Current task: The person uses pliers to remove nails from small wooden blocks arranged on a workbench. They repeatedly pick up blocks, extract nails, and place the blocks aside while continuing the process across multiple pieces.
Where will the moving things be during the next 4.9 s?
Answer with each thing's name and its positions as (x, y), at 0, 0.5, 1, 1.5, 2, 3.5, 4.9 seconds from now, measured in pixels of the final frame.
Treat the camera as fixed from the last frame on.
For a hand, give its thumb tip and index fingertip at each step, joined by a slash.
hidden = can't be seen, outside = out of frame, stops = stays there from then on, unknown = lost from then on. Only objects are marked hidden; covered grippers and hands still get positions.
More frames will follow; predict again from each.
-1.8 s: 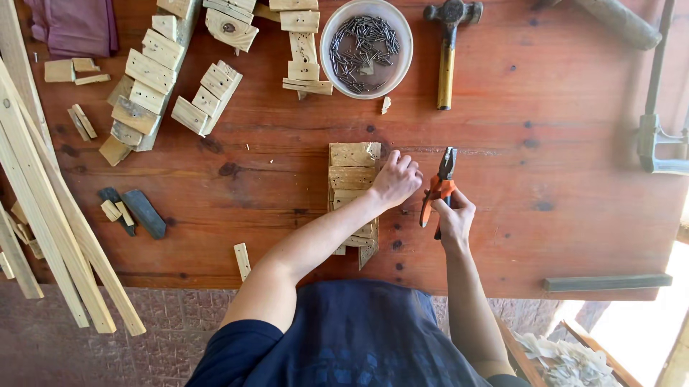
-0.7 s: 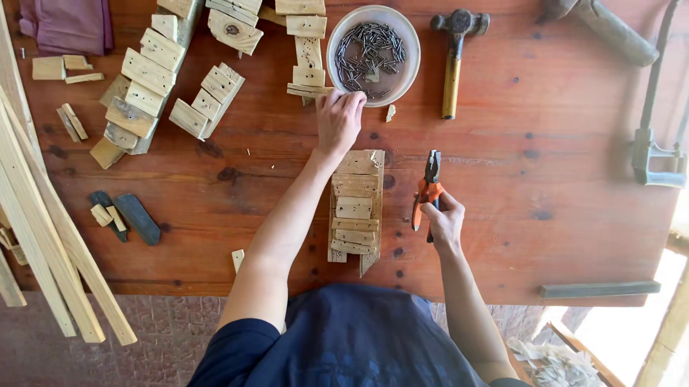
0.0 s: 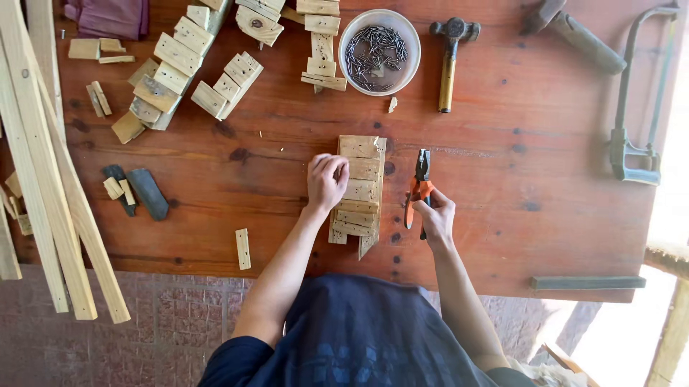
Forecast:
orange-handled pliers: (420, 190) (410, 222) (416, 248) (414, 241) (401, 249) (434, 216) (434, 216)
small wooden slat with nail holes: (351, 229) (351, 229) (352, 232) (354, 229) (356, 244) (383, 232) (252, 251)
left hand: (346, 164)/(348, 163) (344, 228)/(336, 216) (350, 240)/(339, 223) (343, 239)/(341, 224) (344, 254)/(343, 245) (377, 251)/(370, 240) (255, 270)/(232, 253)
right hand: (416, 206)/(415, 197) (404, 237)/(404, 223) (413, 260)/(412, 249) (407, 256)/(407, 245) (397, 261)/(397, 243) (399, 227)/(404, 217) (257, 237)/(256, 231)

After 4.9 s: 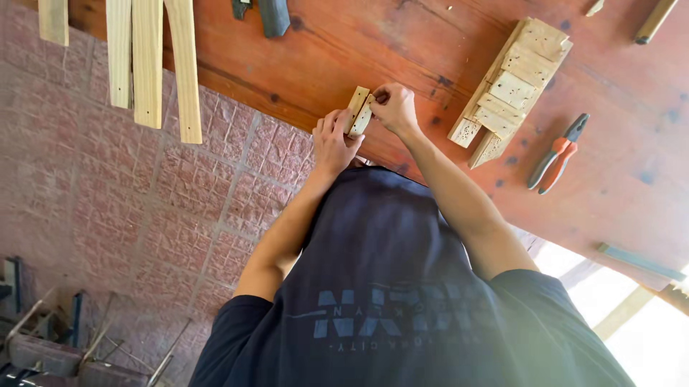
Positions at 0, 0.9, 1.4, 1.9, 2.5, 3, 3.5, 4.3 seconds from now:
orange-handled pliers: (563, 148) (563, 148) (563, 148) (563, 148) (565, 151) (518, 158) (512, 154) (509, 154)
left hand: (361, 137)/(349, 108) (362, 134)/(352, 108) (433, 136)/(437, 121) (540, 187)/(552, 170) (534, 185)/(539, 171) (496, 157)/(500, 140) (524, 91)/(518, 78) (516, 81)/(530, 75)
right hand: (374, 103)/(374, 95) (375, 99)/(377, 90) (467, 137)/(470, 131) (552, 177)/(564, 176) (553, 169)/(556, 169) (509, 174)/(511, 178) (495, 167)/(509, 162) (496, 171)/(533, 144)

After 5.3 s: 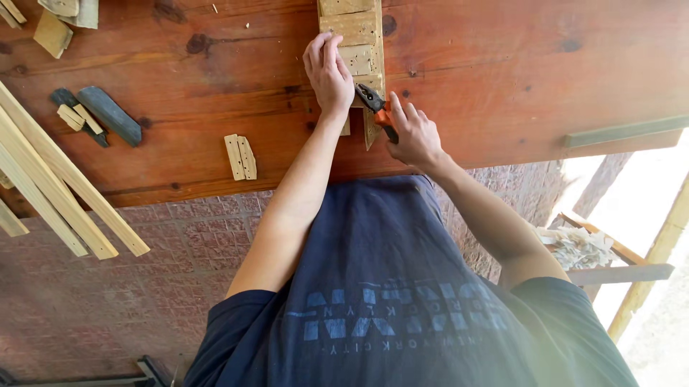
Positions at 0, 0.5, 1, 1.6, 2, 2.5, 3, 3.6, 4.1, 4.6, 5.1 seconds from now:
orange-handled pliers: (383, 115) (384, 114) (387, 113) (390, 115) (393, 107) (394, 104) (407, 97) (417, 80) (408, 50) (404, 54) (384, 98)
small metal nail: hidden hidden hidden hidden (374, 81) hidden hidden (371, 12) outside hidden hidden
left hand: (333, 54)/(342, 39) (334, 55)/(343, 38) (333, 55)/(343, 39) (329, 45)/(329, 33) (377, 86)/(376, 77) (381, 76)/(384, 72) (394, 69)/(396, 66) (367, 15)/(369, 13) outside outside (316, 105)/(312, 95)
right hand: (389, 139)/(393, 92) (381, 134)/(394, 93) (396, 136)/(396, 89) (398, 147)/(385, 117) (390, 141)/(385, 90) (387, 134)/(387, 92) (407, 121)/(410, 116) (414, 100)/(410, 89) (406, 72)/(396, 55) (400, 74)/(392, 51) (388, 110)/(378, 78)

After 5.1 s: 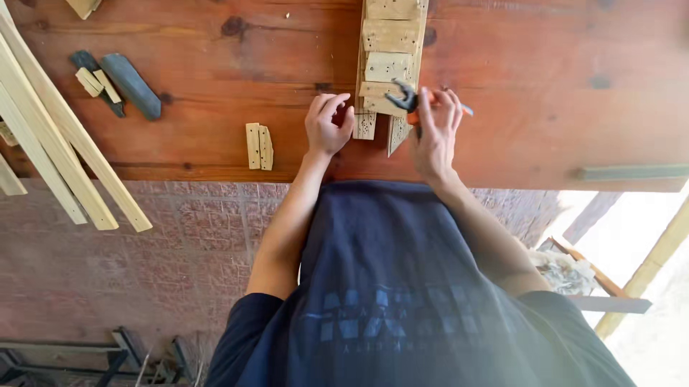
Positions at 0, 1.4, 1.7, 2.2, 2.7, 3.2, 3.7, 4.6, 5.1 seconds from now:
orange-handled pliers: (422, 110) (402, 118) (401, 118) (392, 122) (390, 123) (384, 121) stops
left hand: (351, 106)/(349, 96) (342, 82)/(347, 75) (343, 76)/(346, 66) (341, 81)/(347, 68) (348, 87)/(351, 72) stops
right hand: (423, 121)/(421, 90) (410, 119)/(402, 100) (385, 133)/(394, 103) (381, 141)/(396, 100) (392, 136)/(395, 102) (381, 142)/(390, 102) (383, 137)/(388, 102) (385, 143)/(385, 100) (381, 148)/(386, 102)

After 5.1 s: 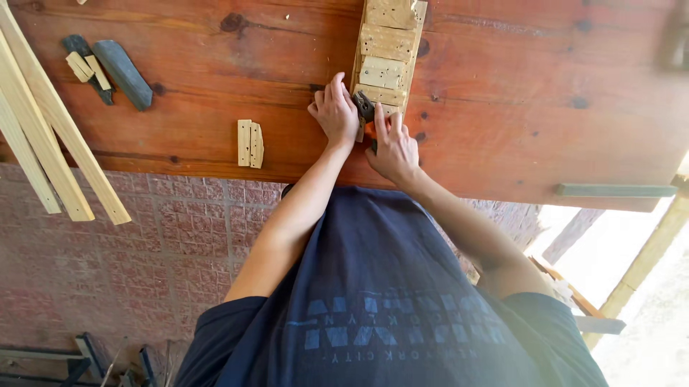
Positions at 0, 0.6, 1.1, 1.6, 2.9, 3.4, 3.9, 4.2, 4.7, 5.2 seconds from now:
orange-handled pliers: (374, 126) (374, 125) (375, 124) (372, 124) (414, 111) (437, 82) (439, 99) (440, 106) (439, 94) (441, 96)
small wooden slat with nail holes: (382, 109) (382, 109) (382, 109) (382, 109) (382, 109) (382, 109) (382, 109) (382, 109) (382, 109) (370, 114)
left hand: (342, 87)/(343, 75) (342, 92)/(344, 73) (342, 92)/(344, 74) (343, 91)/(345, 75) (411, 84)/(412, 80) (415, 3)/(418, 3) outside outside (355, 106)/(353, 96) (352, 115)/(343, 104)
right hand: (372, 150)/(379, 104) (375, 148)/(376, 103) (377, 149)/(377, 103) (366, 147)/(378, 103) (404, 128)/(405, 124) (431, 95)/(428, 77) (433, 111)/(428, 106) (438, 114)/(430, 114) (432, 106)/(454, 89) (383, 126)/(388, 111)

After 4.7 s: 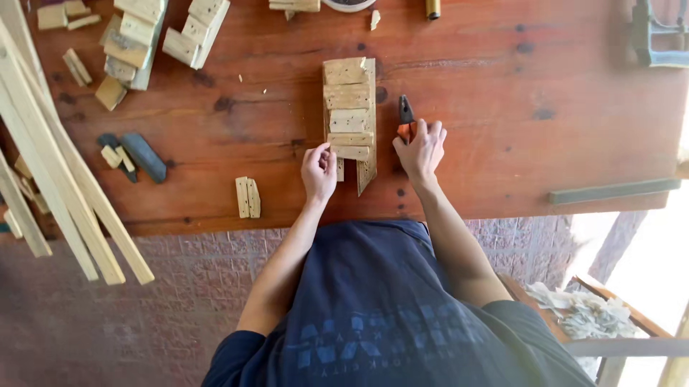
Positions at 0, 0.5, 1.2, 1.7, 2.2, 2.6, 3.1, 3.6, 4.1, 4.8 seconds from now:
orange-handled pliers: (407, 130) (409, 132) (409, 132) (409, 132) (409, 132) (409, 132) (409, 132) (408, 139) (384, 151) (380, 150)
small wooden slat with nail holes: (350, 153) (345, 158) (265, 204) (255, 203) (254, 198) (262, 200) stops
left hand: (333, 153)/(329, 145) (331, 161)/(322, 153) (265, 219)/(271, 217) (256, 220)/(263, 219) (264, 196)/(267, 200) (348, 178)/(347, 178) (387, 173)/(386, 163) (349, 148)/(348, 142) (334, 101)/(332, 94) (337, 103)/(334, 96)
right hand: (401, 142)/(417, 124) (361, 166)/(364, 153) (271, 188)/(265, 184) (258, 189)/(259, 183) (286, 190)/(287, 183) (366, 172)/(367, 164) (394, 153)/(412, 147) (404, 158)/(410, 160) (378, 168)/(387, 164) (376, 164)/(386, 155)

